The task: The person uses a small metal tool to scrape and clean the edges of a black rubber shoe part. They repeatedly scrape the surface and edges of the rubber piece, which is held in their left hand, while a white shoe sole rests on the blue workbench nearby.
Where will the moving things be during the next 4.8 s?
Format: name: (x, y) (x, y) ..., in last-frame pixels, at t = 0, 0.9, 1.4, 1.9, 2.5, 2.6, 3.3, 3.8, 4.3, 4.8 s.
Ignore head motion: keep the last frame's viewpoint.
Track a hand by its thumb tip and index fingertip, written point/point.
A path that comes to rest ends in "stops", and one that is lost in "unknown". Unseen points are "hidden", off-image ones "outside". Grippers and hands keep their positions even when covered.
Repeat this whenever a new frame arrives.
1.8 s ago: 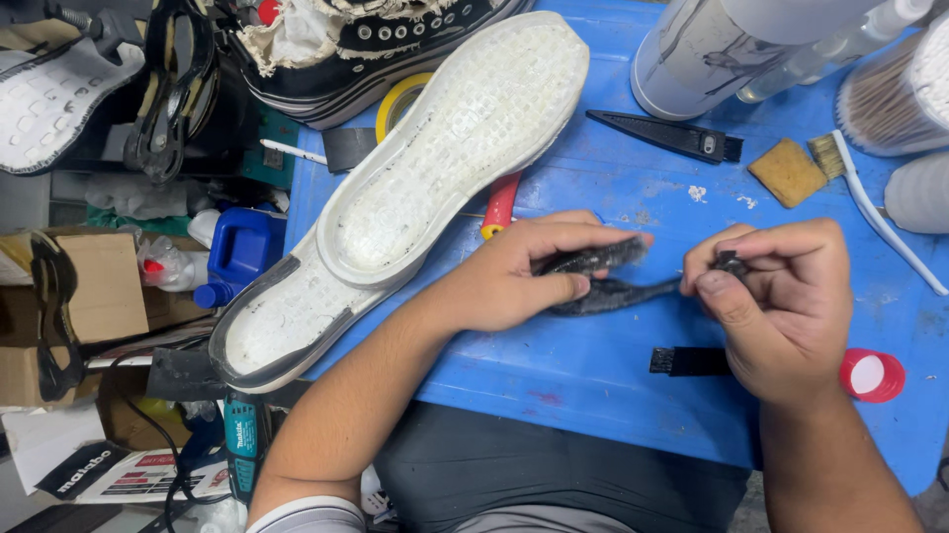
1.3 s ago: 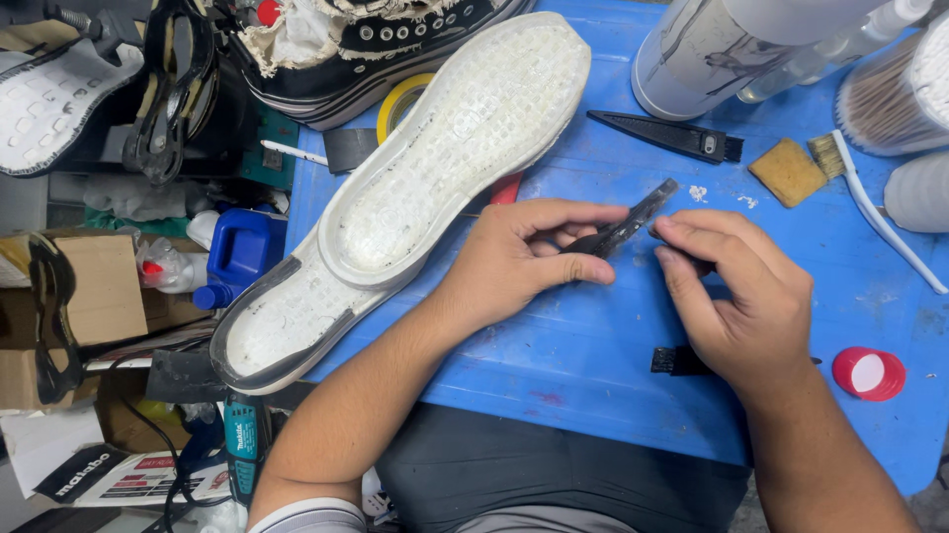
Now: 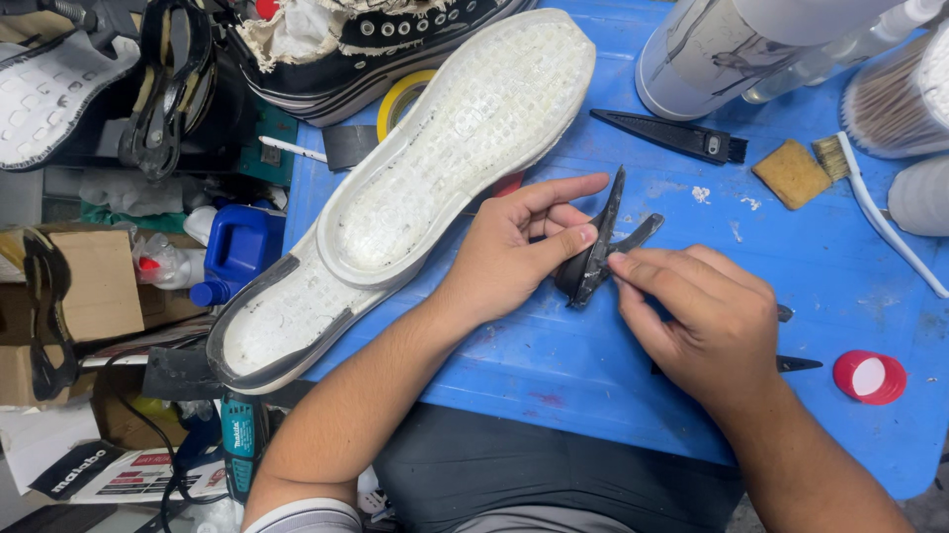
curved black rubber shoe part: (596, 249) (626, 211) (615, 216) (620, 220) (615, 219) (617, 217) (624, 219) (622, 215) (607, 211) (604, 208)
slim black and red utility knife: (690, 287) (690, 281) (679, 287) (678, 281) (672, 300) (673, 293) (682, 285) (678, 285) (666, 290) (674, 292)
left hand: (587, 238)/(602, 182) (601, 251)/(608, 223) (603, 238)/(605, 229) (605, 237)/(607, 231) (603, 232)/(605, 226) (602, 233)/(607, 227) (608, 236)/(612, 230) (604, 229)/(614, 218) (596, 223)/(599, 222) (594, 217)/(593, 216)
right hand: (622, 280)/(619, 258) (643, 257)/(650, 239) (635, 261)/(639, 244) (636, 254)/(643, 242) (625, 272)/(630, 258) (630, 266)/(636, 253) (640, 257)/(648, 246) (634, 253)/(645, 241) (625, 253)/(630, 244) (608, 283)/(608, 270)

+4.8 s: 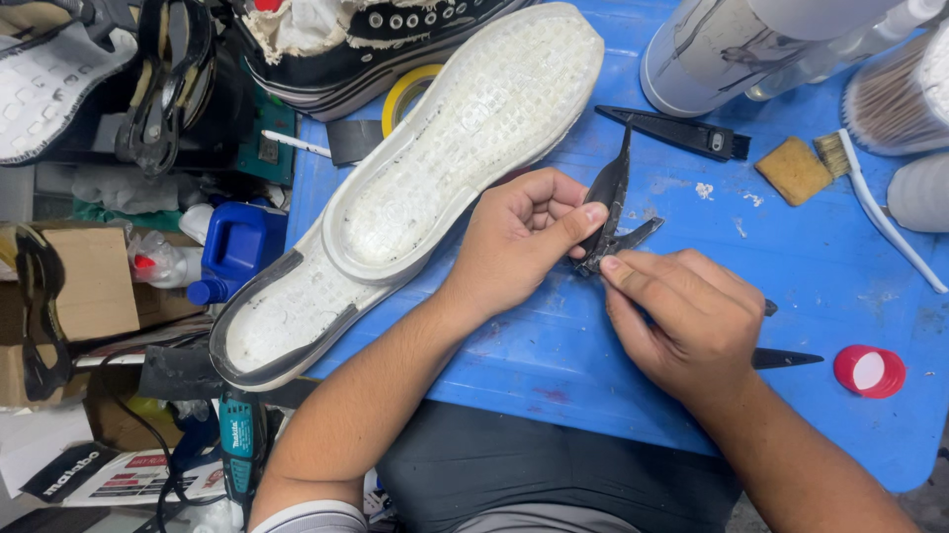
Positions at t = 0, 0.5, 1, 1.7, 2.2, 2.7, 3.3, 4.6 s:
curved black rubber shoe part: (608, 204) (594, 171) (635, 201) (664, 222) (658, 211) stops
slim black and red utility knife: (679, 287) (664, 277) (713, 267) (720, 255) (704, 273) (701, 285) (694, 289) (703, 273)
left hand: (598, 213)/(596, 213) (579, 188)/(587, 173) (607, 237)/(624, 207) (629, 268)/(652, 234) (629, 260)/(648, 225) (630, 257)/(647, 224) (627, 250)/(647, 223) (621, 244)/(647, 219)
right hand: (613, 279)/(614, 266) (607, 272)/(634, 240) (657, 267)/(697, 234) (691, 238)/(689, 232) (669, 254)/(669, 245) (664, 254)/(668, 248) (660, 261)/(662, 256) (665, 251)/(681, 241)

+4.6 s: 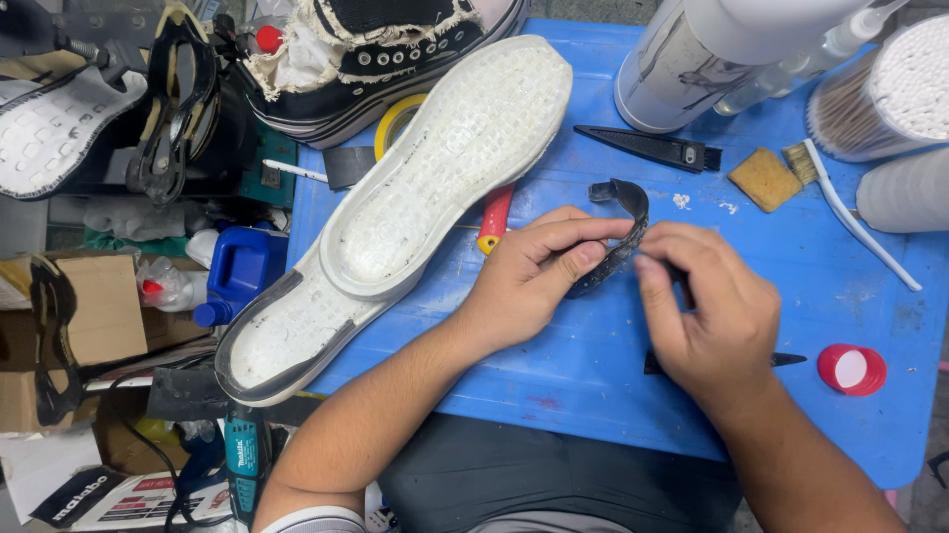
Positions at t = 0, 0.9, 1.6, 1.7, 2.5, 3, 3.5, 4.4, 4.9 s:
curved black rubber shoe part: (635, 219) (631, 216) (632, 215) (632, 217) (608, 221) (611, 221) (608, 221) (596, 226) (596, 225)
slim black and red utility knife: (679, 277) (677, 273) (671, 276) (669, 277) (673, 299) (673, 283) (653, 278) (653, 276) (651, 284)
left hand: (602, 252)/(627, 228) (599, 253)/(623, 226) (601, 255)/(621, 229) (603, 255)/(624, 231) (591, 246)/(600, 221) (592, 241)/(601, 225) (590, 228)/(593, 227) (591, 214)/(587, 220) (592, 215)/(586, 224)
right hand: (643, 257)/(657, 248) (641, 248)/(651, 244) (642, 253)/(652, 246) (642, 253)/(652, 246) (604, 271)/(614, 271) (608, 272)/(617, 261) (611, 262)/(618, 256) (607, 254)/(610, 246) (597, 268)/(603, 260)

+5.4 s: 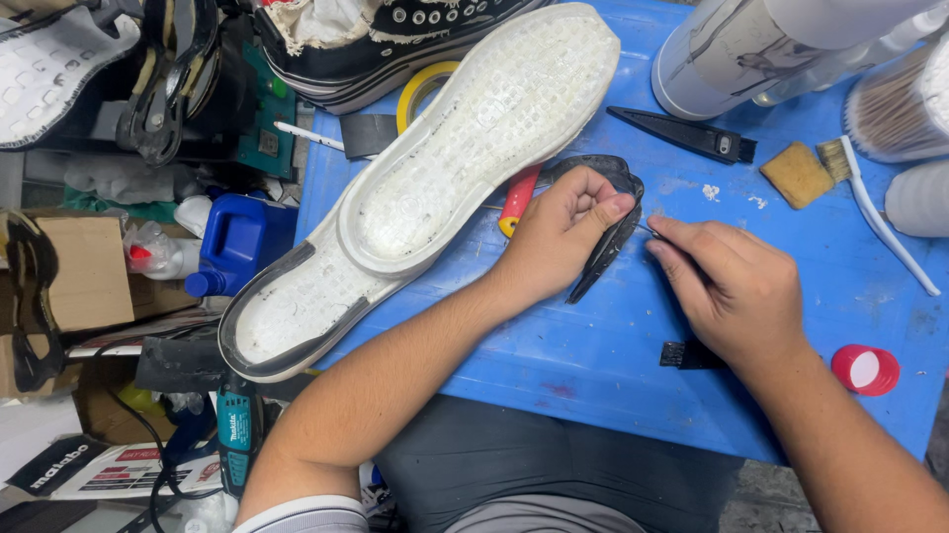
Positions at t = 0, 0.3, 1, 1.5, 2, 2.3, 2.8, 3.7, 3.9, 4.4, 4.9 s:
slim black and red utility knife: (697, 259) (676, 283) (678, 299) (680, 296) (681, 307) (679, 301) (679, 307) (679, 310) (678, 302) (683, 293) (685, 298)
left hand: (625, 202)/(614, 211) (625, 204)/(612, 213) (620, 202)/(608, 209) (622, 202)/(611, 203) (615, 243)/(593, 228) stops
right hand: (651, 249)/(657, 224) (631, 270)/(636, 259) (602, 302)/(610, 294) (610, 288)/(616, 275) (603, 305)/(607, 292) (608, 292)/(614, 278) (608, 303)/(613, 292) (602, 317)/(604, 304) (610, 297)/(615, 283) (620, 285)/(628, 277) (609, 314)/(610, 296)

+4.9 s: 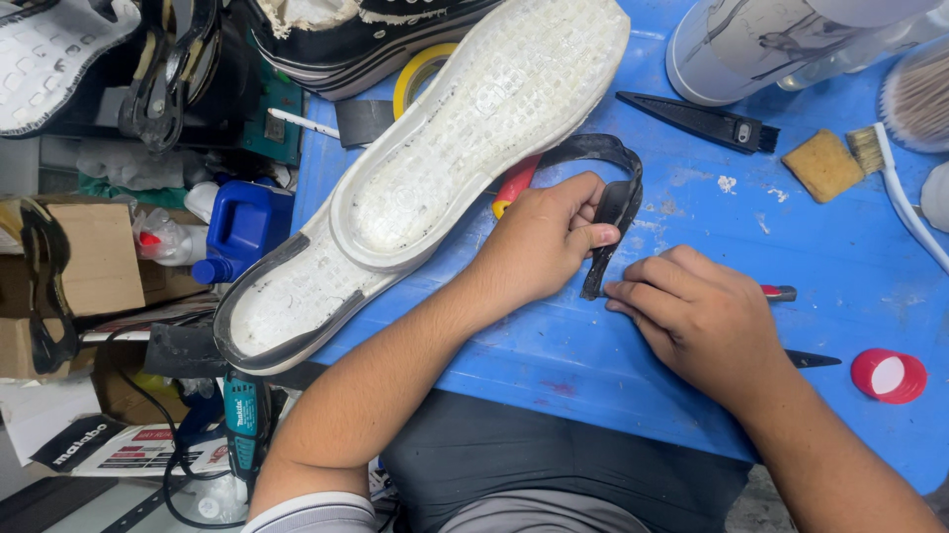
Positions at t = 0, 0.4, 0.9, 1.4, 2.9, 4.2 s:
curved black rubber shoe part: (620, 200) (617, 199) (615, 197) (614, 187) (617, 185) (637, 186)
slim black and red utility knife: (694, 295) (700, 296) (699, 299) (701, 276) (708, 265) (720, 257)
left hand: (618, 233)/(596, 217) (614, 232)/(596, 218) (612, 228)/(597, 217) (606, 222)/(599, 211) (609, 219)/(608, 207) (628, 218)/(627, 201)
right hand: (612, 309)/(613, 291) (613, 302)/(621, 291) (622, 310)/(630, 299) (635, 279)/(640, 262) (634, 278)/(641, 261) (653, 270)/(651, 253)

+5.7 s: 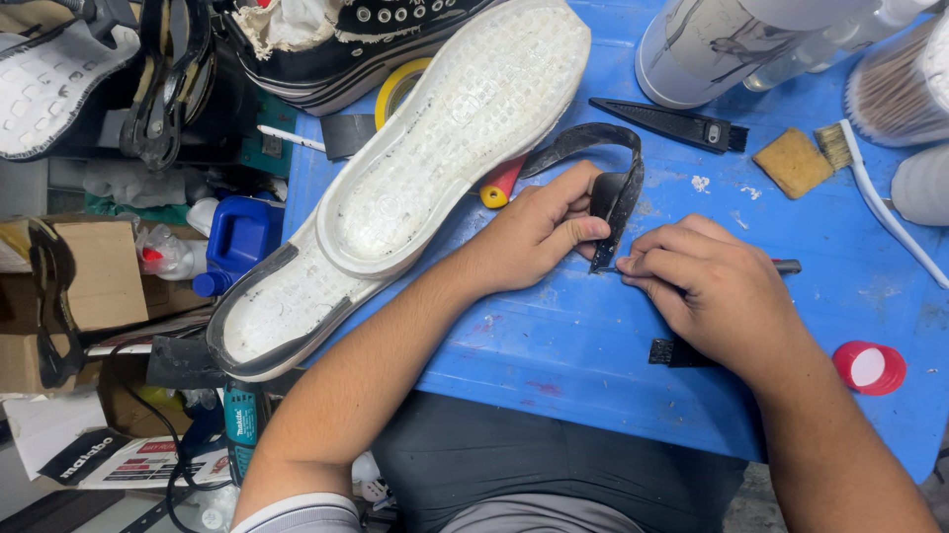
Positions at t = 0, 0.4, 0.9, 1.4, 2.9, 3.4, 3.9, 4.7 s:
left hand: (607, 225)/(611, 208) (606, 217)/(616, 196) (612, 222)/(612, 204) (612, 224)/(604, 211) (616, 227)/(623, 211) (615, 228)/(622, 212) (612, 228)/(610, 226) (612, 225)/(611, 228)
right hand: (638, 284)/(630, 272) (631, 285)/(631, 274) (645, 281)/(644, 264) (629, 285)/(634, 271) (639, 282)/(635, 270) (642, 289)/(636, 275) (659, 286)/(660, 263) (637, 264)/(640, 251)

